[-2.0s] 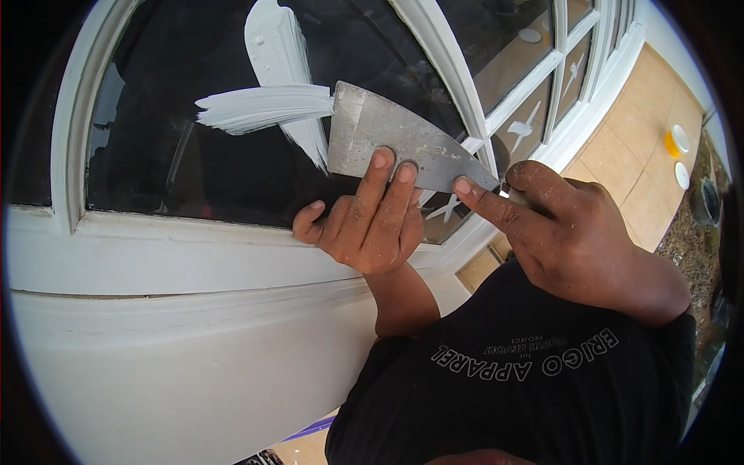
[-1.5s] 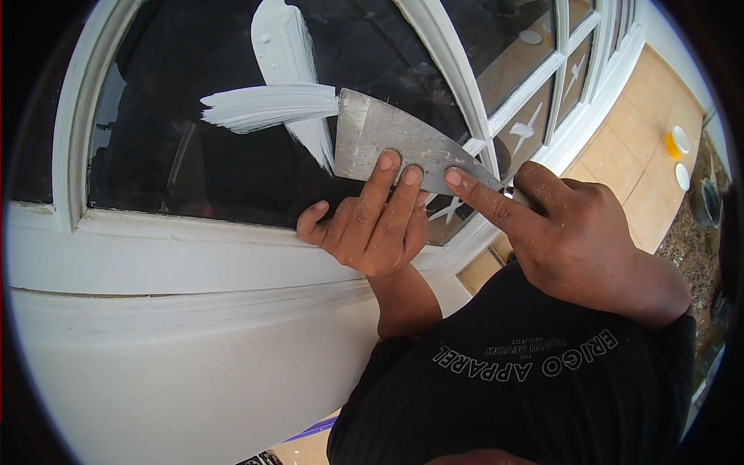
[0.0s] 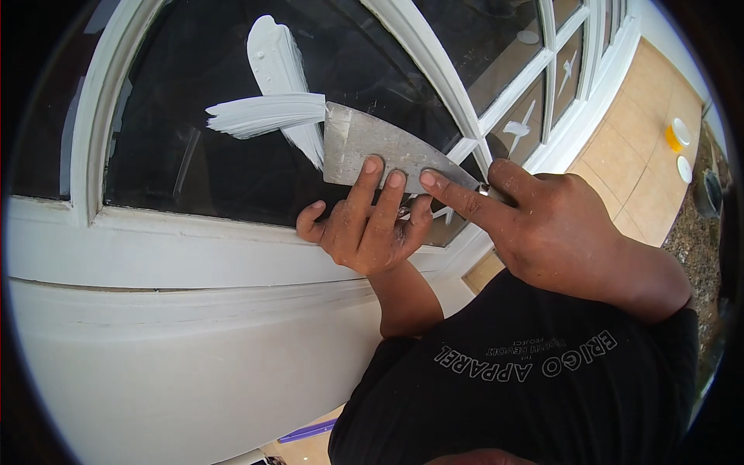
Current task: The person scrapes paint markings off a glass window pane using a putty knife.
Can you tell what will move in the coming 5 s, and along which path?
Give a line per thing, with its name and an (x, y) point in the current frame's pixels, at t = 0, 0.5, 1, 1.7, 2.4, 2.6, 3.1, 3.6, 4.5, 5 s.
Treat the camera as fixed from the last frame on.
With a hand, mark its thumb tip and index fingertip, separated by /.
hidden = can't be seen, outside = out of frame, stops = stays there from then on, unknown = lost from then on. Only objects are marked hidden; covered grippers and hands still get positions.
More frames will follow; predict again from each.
metal putty knife: (398, 153) (397, 154) (399, 144) (422, 143) (410, 148) (460, 139) (409, 132) (575, 151) (572, 129) hidden
left hand: (421, 191)/(400, 175) (422, 197)/(400, 174) (422, 187)/(403, 165) (441, 179)/(409, 165) (444, 194)/(405, 170) (447, 200)/(402, 170) (436, 224)/(394, 177) (404, 161)/(382, 148) (391, 112)/(340, 106) (392, 98)/(352, 85)
right hand: (503, 219)/(437, 181) (502, 221)/(436, 184) (502, 211)/(439, 175) (512, 204)/(455, 166) (505, 203)/(447, 172) (530, 193)/(488, 160) (511, 177)/(451, 150) (606, 189)/(592, 162) (601, 151)/(587, 133) (599, 117)/(587, 111)

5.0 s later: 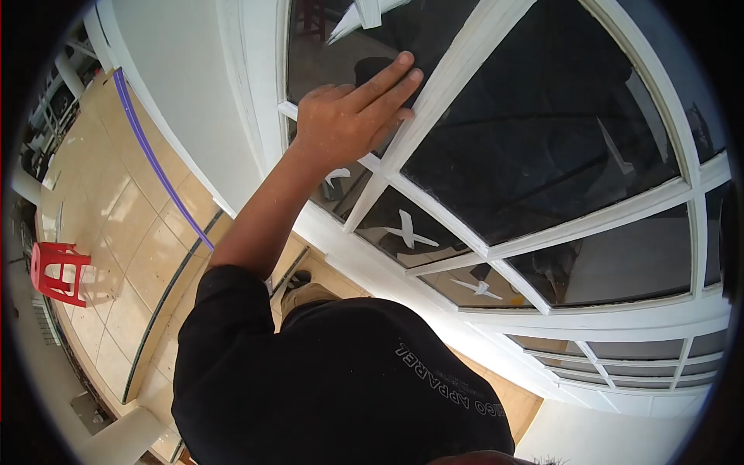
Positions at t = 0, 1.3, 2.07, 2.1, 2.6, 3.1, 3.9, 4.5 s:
metal putty knife: hidden (409, 350) (465, 346) (399, 319) (340, 356) (480, 417) (507, 345) (382, 314)
dark red sandpaper piece: hidden hidden (348, 295) (345, 298) (304, 326) (335, 324) (357, 314) (341, 312)
left hand: (394, 92)/(396, 58) (320, 290)/(313, 293) (339, 288)/(348, 267) (337, 289)/(347, 268) (292, 322)/(298, 295) (322, 321)/(330, 293) (345, 312)/(341, 288) (334, 311)/(329, 283)
right hand: (448, 332)/(451, 319) (406, 367)/(408, 366) (414, 342)/(422, 327) (405, 342)/(409, 324) (362, 379)/(363, 367) (460, 424)/(436, 415) (451, 340)/(453, 337) (413, 327)/(407, 316)

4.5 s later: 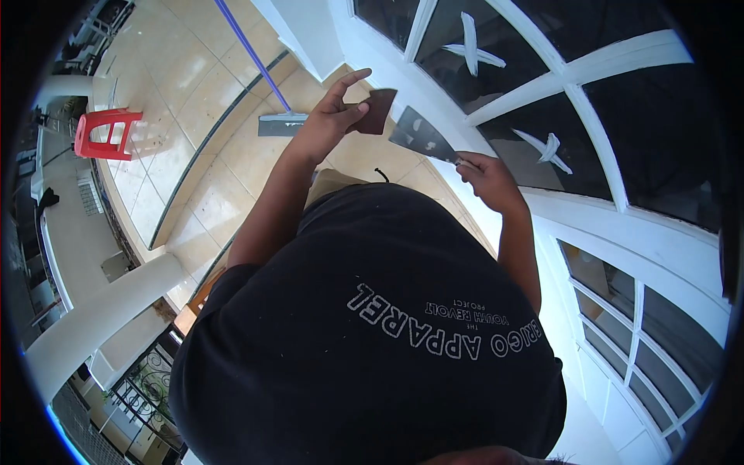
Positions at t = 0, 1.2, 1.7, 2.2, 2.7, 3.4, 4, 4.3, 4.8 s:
metal putty knife: (427, 139) outside outside outside outside outside outside hidden hidden
dark red sandpaper piece: (374, 112) outside hidden hidden hidden hidden hidden hidden hidden
left hand: (366, 104)/(369, 78) outside unknown
right hand: (460, 165)/(456, 155) (410, 14)/outside outside outside outside (394, 3)/outside unknown

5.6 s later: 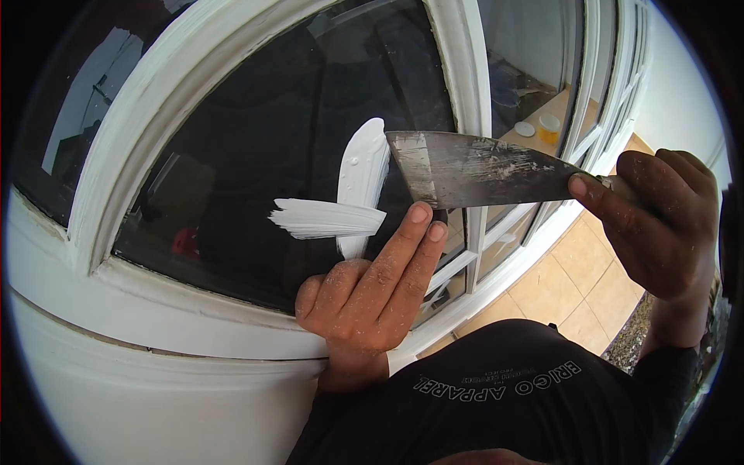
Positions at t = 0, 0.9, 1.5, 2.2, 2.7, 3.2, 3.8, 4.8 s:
metal putty knife: (486, 171) (482, 190) (465, 193) (456, 196) (456, 192) (456, 193) (451, 187) (450, 198)
right hand: (603, 206)/(584, 177) (587, 226)/(570, 200) (575, 238)/(556, 209) (556, 251)/(542, 214) (552, 253)/(540, 215) (557, 249)/(542, 213) (555, 241)/(539, 206) (548, 251)/(531, 217)

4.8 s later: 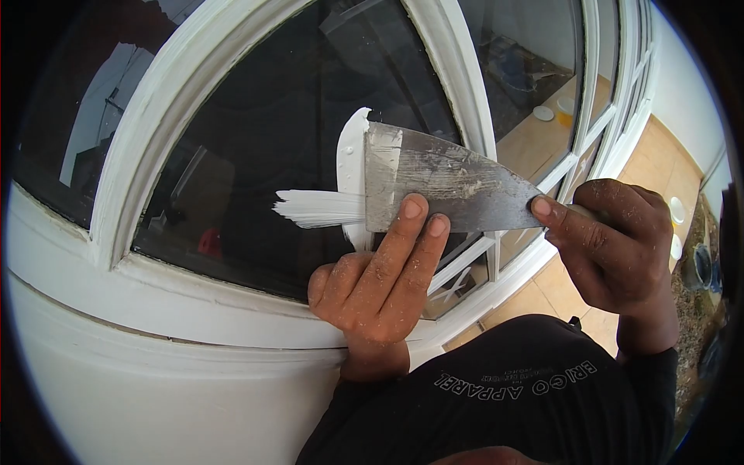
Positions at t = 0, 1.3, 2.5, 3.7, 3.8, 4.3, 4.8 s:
metal putty knife: (456, 184) (452, 182) (459, 193) (467, 201) (463, 199) (453, 199) (453, 203)
left hand: (410, 235)/(427, 216) (414, 232)/(437, 218) (421, 237)/(441, 225) (445, 242)/(439, 222) (441, 242)/(434, 221) (424, 235)/(438, 224) (419, 237)/(441, 226)
right hand: (561, 235)/(539, 199) (559, 240)/(538, 203) (559, 249)/(542, 215) (551, 251)/(534, 220) (551, 250)/(533, 219) (549, 254)/(531, 220) (551, 255)/(530, 223)

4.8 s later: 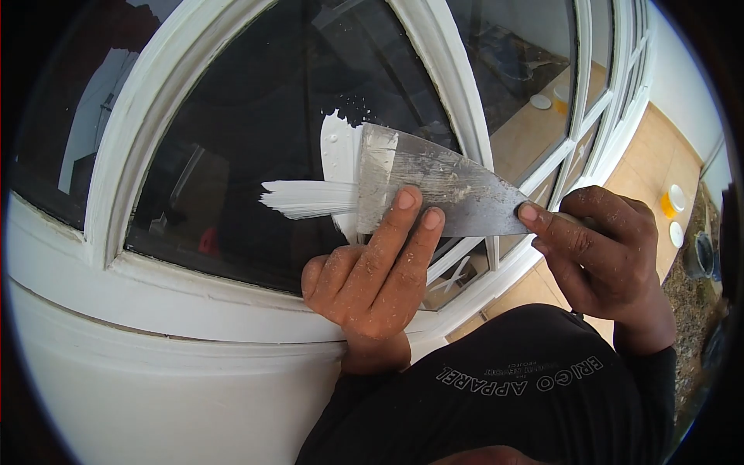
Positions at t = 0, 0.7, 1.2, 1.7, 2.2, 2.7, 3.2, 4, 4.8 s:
metal putty knife: (445, 188) (432, 187) (414, 184) (422, 182) (443, 189) (456, 194) (454, 178) (452, 172) (452, 170)
left hand: (412, 224)/(434, 212) (401, 225)/(427, 209) (402, 224)/(425, 209) (409, 223)/(428, 209) (407, 228)/(429, 213) (425, 238)/(435, 219) (426, 228)/(426, 209) stops
right hand: (549, 239)/(525, 206) (540, 236)/(516, 205) (534, 232)/(505, 202) (537, 239)/(511, 203) (540, 242)/(515, 206) (547, 242)/(529, 209) (558, 227)/(534, 193) (565, 215)/(538, 180) (571, 213)/(543, 183)

